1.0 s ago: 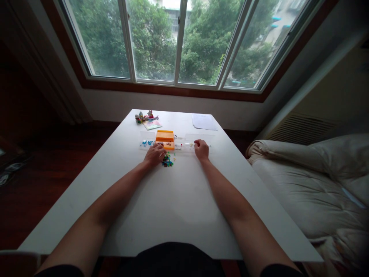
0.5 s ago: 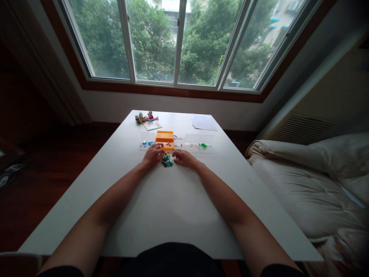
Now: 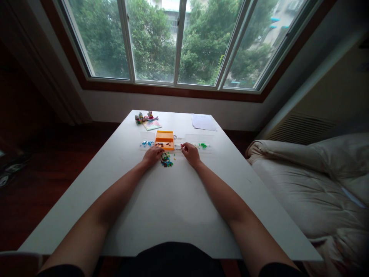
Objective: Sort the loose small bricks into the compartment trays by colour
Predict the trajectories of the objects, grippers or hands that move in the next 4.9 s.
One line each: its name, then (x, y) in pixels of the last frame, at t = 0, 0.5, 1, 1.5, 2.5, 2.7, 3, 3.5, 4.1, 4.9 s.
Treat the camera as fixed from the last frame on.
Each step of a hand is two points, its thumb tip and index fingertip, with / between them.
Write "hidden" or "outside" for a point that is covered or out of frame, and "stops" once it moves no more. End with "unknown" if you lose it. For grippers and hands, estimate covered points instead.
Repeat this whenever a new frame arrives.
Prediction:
right hand: (183, 149)/(182, 148) (186, 146)/(184, 146) (172, 154)/(168, 151) (172, 153)/(170, 153) (166, 153)/(165, 154) (166, 153)/(166, 154) (167, 154)/(167, 155) (195, 139)/(194, 139) (204, 141)/(203, 139) (177, 157)/(177, 158)

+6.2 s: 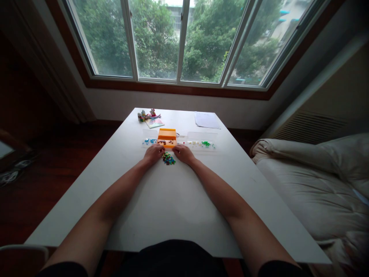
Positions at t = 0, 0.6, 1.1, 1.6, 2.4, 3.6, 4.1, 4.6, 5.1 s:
right hand: (175, 151)/(173, 152) (170, 154)/(166, 153) (170, 154)/(166, 153) (165, 150)/(160, 150) (166, 151)/(162, 152) (193, 140)/(190, 138) (188, 143)/(185, 143) (186, 144)/(183, 145) (184, 145)/(181, 145)

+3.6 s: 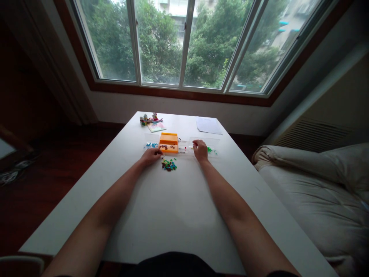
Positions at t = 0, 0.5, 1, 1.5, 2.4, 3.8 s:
left hand: (161, 157)/(163, 156) (162, 160)/(165, 160) (163, 159)/(164, 158) (161, 153)/(161, 152) (163, 151)/(166, 150) (177, 170)/(178, 163)
right hand: (196, 146)/(193, 144) (190, 150)/(187, 150) (188, 151)/(185, 151) (187, 151)/(183, 151) (177, 160)/(177, 160) (190, 149)/(188, 148)

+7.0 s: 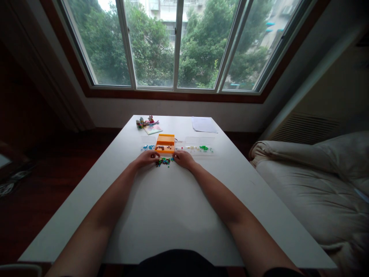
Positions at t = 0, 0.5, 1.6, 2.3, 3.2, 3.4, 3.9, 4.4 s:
right hand: (175, 157)/(174, 158) (173, 158)/(173, 158) (174, 157)/(175, 156) (170, 160)/(167, 160) (170, 158)/(168, 158) (171, 159)/(168, 159) (169, 160)/(164, 159) (167, 159)/(164, 159)

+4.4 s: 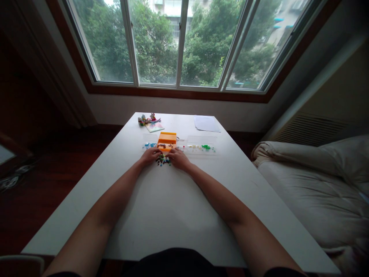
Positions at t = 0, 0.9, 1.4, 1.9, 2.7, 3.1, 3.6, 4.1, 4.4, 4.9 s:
right hand: (169, 158)/(165, 157) (166, 155)/(164, 157) (164, 155)/(162, 156) (172, 149)/(170, 151) (184, 153)/(180, 153) (180, 158)/(177, 158) (191, 147)/(189, 147) (202, 145)/(200, 143) (181, 153)/(179, 152) (180, 155)/(179, 155)

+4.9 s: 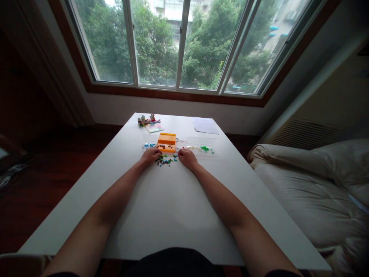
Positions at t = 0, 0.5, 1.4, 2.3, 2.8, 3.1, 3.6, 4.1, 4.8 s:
pile of small multicoloured bricks: (167, 160) (167, 160) (176, 159) (177, 160) (178, 160) (170, 158) (169, 158) (169, 161) (169, 161)
left hand: (160, 154)/(162, 155) (162, 154)/(164, 155) (174, 160)/(178, 159) (174, 157)/(178, 155) (175, 159)/(180, 155) (178, 166)/(184, 163) (178, 166)/(183, 163) (167, 152)/(171, 147) (153, 147)/(154, 144)
right hand: (180, 156)/(179, 156) (183, 153)/(181, 153) (184, 153)/(182, 152) (184, 153)/(182, 152) (185, 151)/(183, 151) (187, 150)/(185, 149) (186, 150)/(185, 149) (186, 150)/(184, 150) (178, 160)/(177, 160)

